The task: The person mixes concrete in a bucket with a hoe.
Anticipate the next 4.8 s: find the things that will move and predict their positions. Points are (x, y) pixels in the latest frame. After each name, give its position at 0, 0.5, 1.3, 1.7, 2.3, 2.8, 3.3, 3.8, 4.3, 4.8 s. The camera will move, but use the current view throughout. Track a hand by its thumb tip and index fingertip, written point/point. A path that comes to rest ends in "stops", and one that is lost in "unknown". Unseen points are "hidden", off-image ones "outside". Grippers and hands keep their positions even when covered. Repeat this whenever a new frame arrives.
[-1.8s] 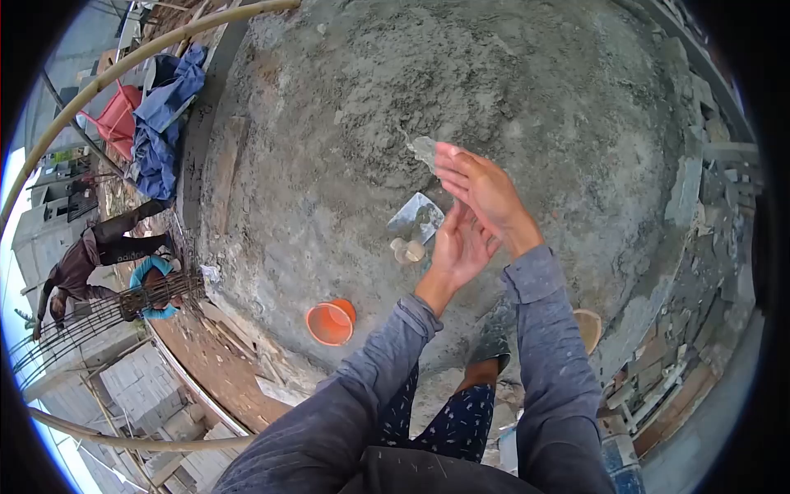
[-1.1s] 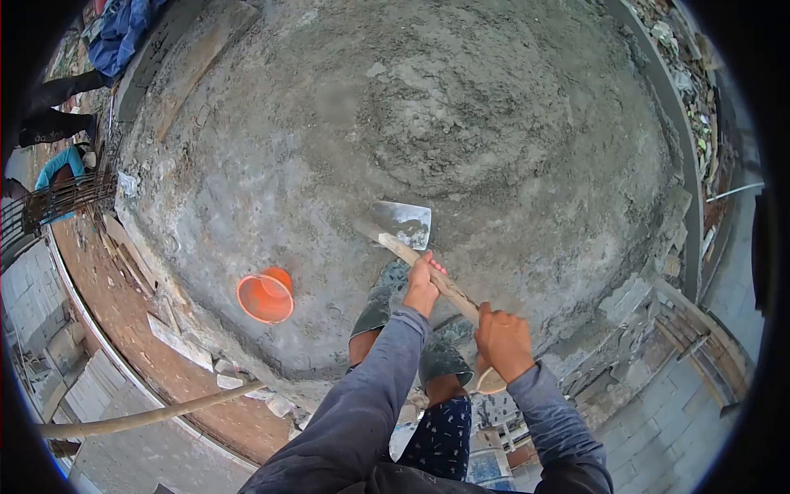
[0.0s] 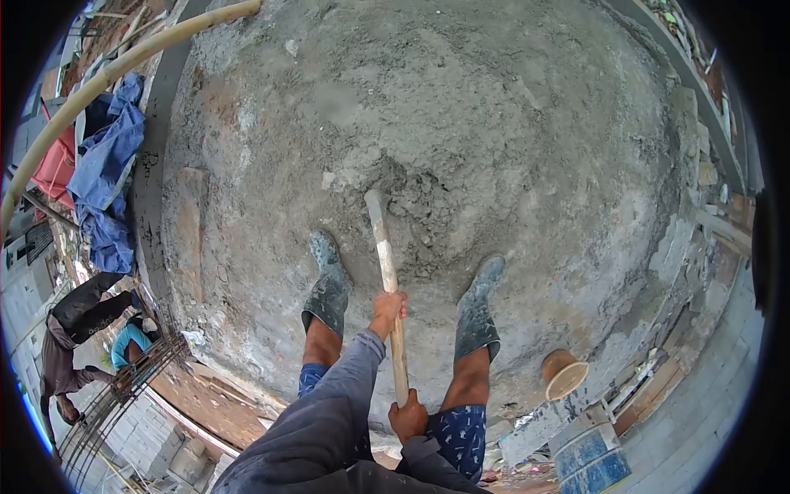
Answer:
wooden-handled hoe: (389, 274) (370, 216) (393, 241) (377, 159) (364, 221) (387, 255) (279, 103) (335, 171) (379, 244) (331, 122)
left hand: (405, 294)/(404, 297) (384, 225)/(383, 228) (408, 259)/(407, 263) (403, 179)/(398, 180) (385, 243)/(380, 243) (403, 274)/(402, 277) (299, 111)/(291, 113) (348, 162)/(347, 171) (409, 236)/(403, 240) (348, 137)/(347, 139)
right hand: (396, 400)/(409, 390) (387, 343)/(399, 332) (397, 372)/(410, 361) (403, 313)/(415, 302) (383, 365)/(395, 356) (395, 388)/(408, 378) (316, 204)/(326, 191) (383, 290)/(395, 278) (479, 348)/(485, 335) (367, 231)/(379, 219)

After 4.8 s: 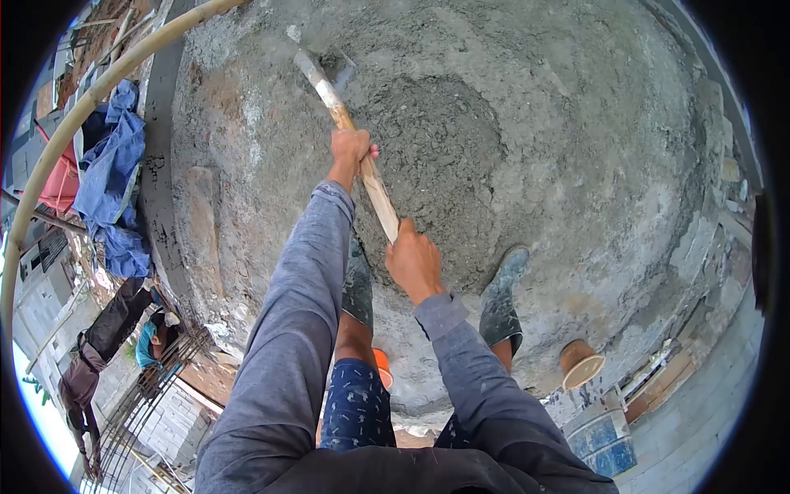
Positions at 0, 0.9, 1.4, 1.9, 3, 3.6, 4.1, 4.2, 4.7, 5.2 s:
wooden-handled hoe: (344, 126) (311, 209) (410, 236) (449, 313) (429, 241) (458, 163) (455, 222) (496, 167) (454, 271) (573, 217)
left hand: (364, 137)/(363, 140) (333, 200)/(326, 206) (425, 232)/(424, 235) (479, 316)/(474, 317) (438, 245)/(433, 248) (475, 176)/(465, 172) (470, 247)/(457, 233) (515, 193)/(504, 182) (463, 295)/(452, 282) (572, 207)/(564, 195)
right hand: (391, 249)/(403, 235) (421, 326)/(425, 308) (463, 368)/(471, 355) (536, 403)/(541, 393) (422, 377)/(432, 369) (449, 324)/(461, 313) (420, 371)/(429, 366) (451, 324)/(460, 318) (391, 400)/(400, 395) (499, 299)/(501, 294)

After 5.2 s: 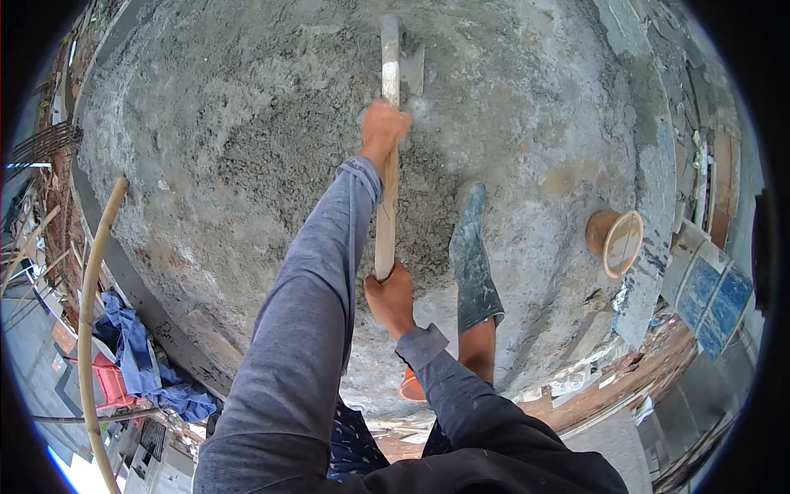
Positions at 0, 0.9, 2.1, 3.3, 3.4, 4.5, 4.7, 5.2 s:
wooden-handled hoe: (390, 123) (328, 264) (262, 252) (277, 352) (249, 352) (348, 341) (264, 364) (362, 306)
left hand: (394, 113)/(383, 111) (344, 255)/(345, 259) (280, 237)/(281, 241) (265, 342)/(271, 349) (240, 340)/(245, 345) (348, 328)/(350, 329) (255, 354)/(254, 359) (384, 307)/(378, 307)
right hand: (367, 274)/(377, 264) (404, 381)/(411, 365) (366, 360)/(368, 343) (425, 316)/(417, 308) (389, 340)/(379, 329) (523, 306)/(517, 298) (432, 305)/(427, 297) (432, 421)/(441, 415)

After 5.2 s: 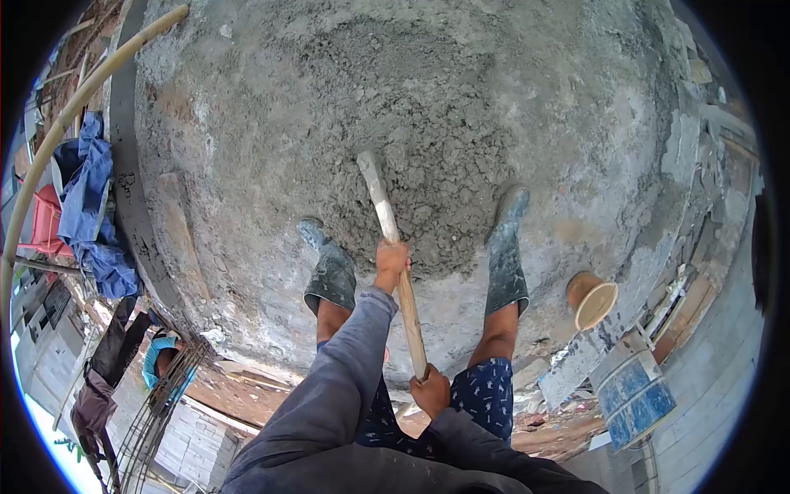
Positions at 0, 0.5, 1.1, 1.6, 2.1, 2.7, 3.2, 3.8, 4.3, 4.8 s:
wooden-handled hoe: (391, 237) (369, 128) (477, 110) (440, 220) (400, 253) (263, 160) (391, 241) (435, 225) (456, 296) (433, 245)
left hand: (408, 249)/(401, 247) (408, 135)/(401, 134) (539, 136)/(526, 126) (459, 227)/(448, 218) (436, 259)/(430, 256) (320, 133)/(312, 143) (413, 250)/(409, 249) (460, 215)/(461, 218) (515, 275)/(523, 287) (459, 398)/(452, 378)
right hand: (411, 380)/(421, 377) (419, 290)/(427, 286) (478, 288)/(484, 285) (401, 346)/(405, 345) (490, 429)/(495, 411) (439, 288)/(445, 274) (430, 385)/(438, 378) (562, 312)/(562, 303) (617, 311)/(617, 305) (535, 329)/(531, 312)

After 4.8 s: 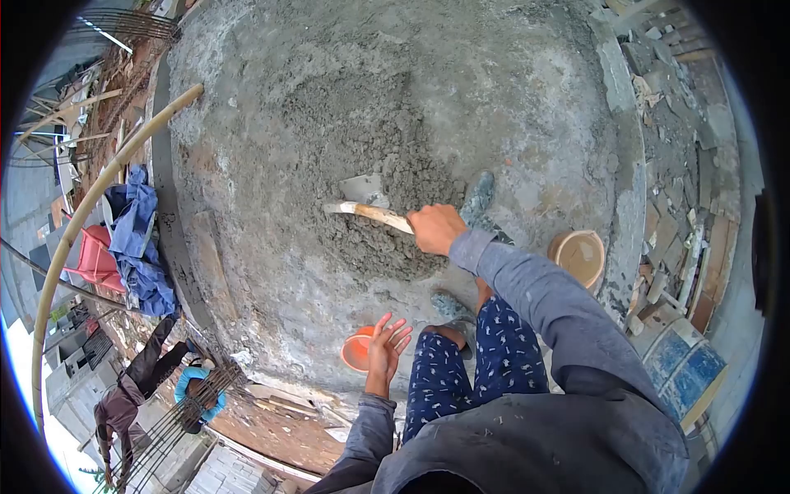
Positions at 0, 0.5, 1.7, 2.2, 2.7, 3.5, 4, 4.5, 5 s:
beige bucket with wire handle: (576, 259) (576, 259) (467, 414) (337, 480) (298, 471) (307, 450) (316, 459) stops
left hand: (389, 326)/(388, 313) (371, 411)/(371, 406) (460, 422)/(462, 403) (344, 491)/(359, 485) (287, 472)/(299, 466) (296, 447)/(306, 442) (306, 455)/(317, 451) (321, 455)/(323, 454) (315, 461)/(316, 460)
right hand: (420, 231)/(415, 219) (558, 280)/(572, 273) (470, 382)/(476, 390) (362, 475)/(360, 463) (332, 370)/(328, 374) (340, 343)/(334, 348) (329, 364)/(334, 369) (264, 393)/(265, 389) (342, 371)/(338, 379)

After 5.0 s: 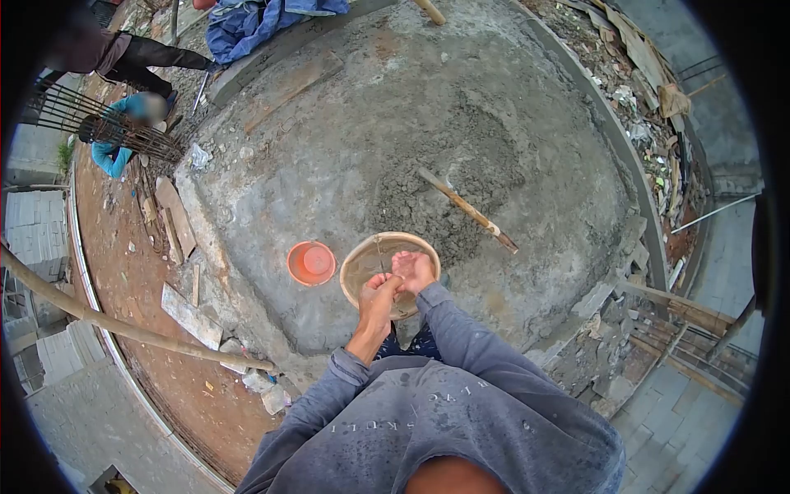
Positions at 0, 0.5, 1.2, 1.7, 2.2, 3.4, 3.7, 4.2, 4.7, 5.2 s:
beige bucket with wire handle: (389, 274) (379, 272) (419, 275) (438, 266) (506, 210) (588, 153) (595, 145) (603, 148) (607, 154) (587, 152)
left hand: (399, 277)/(396, 278) (401, 283)/(397, 283) (433, 293)/(428, 293) (458, 280)/(452, 281) (525, 222)/(517, 223) (590, 153)/(586, 156) (598, 148)/(595, 151) (604, 149)/(601, 151) (604, 152)/(601, 154) (594, 155)/(593, 158)
right hand: (410, 250)/(401, 251) (404, 266)/(396, 270) (445, 275)/(435, 273) (516, 217)/(499, 205) (479, 212)/(470, 212) (599, 115)/(589, 109) (557, 158)/(550, 161) (610, 145)/(604, 143) (558, 170)/(552, 167) (561, 161)/(554, 164)

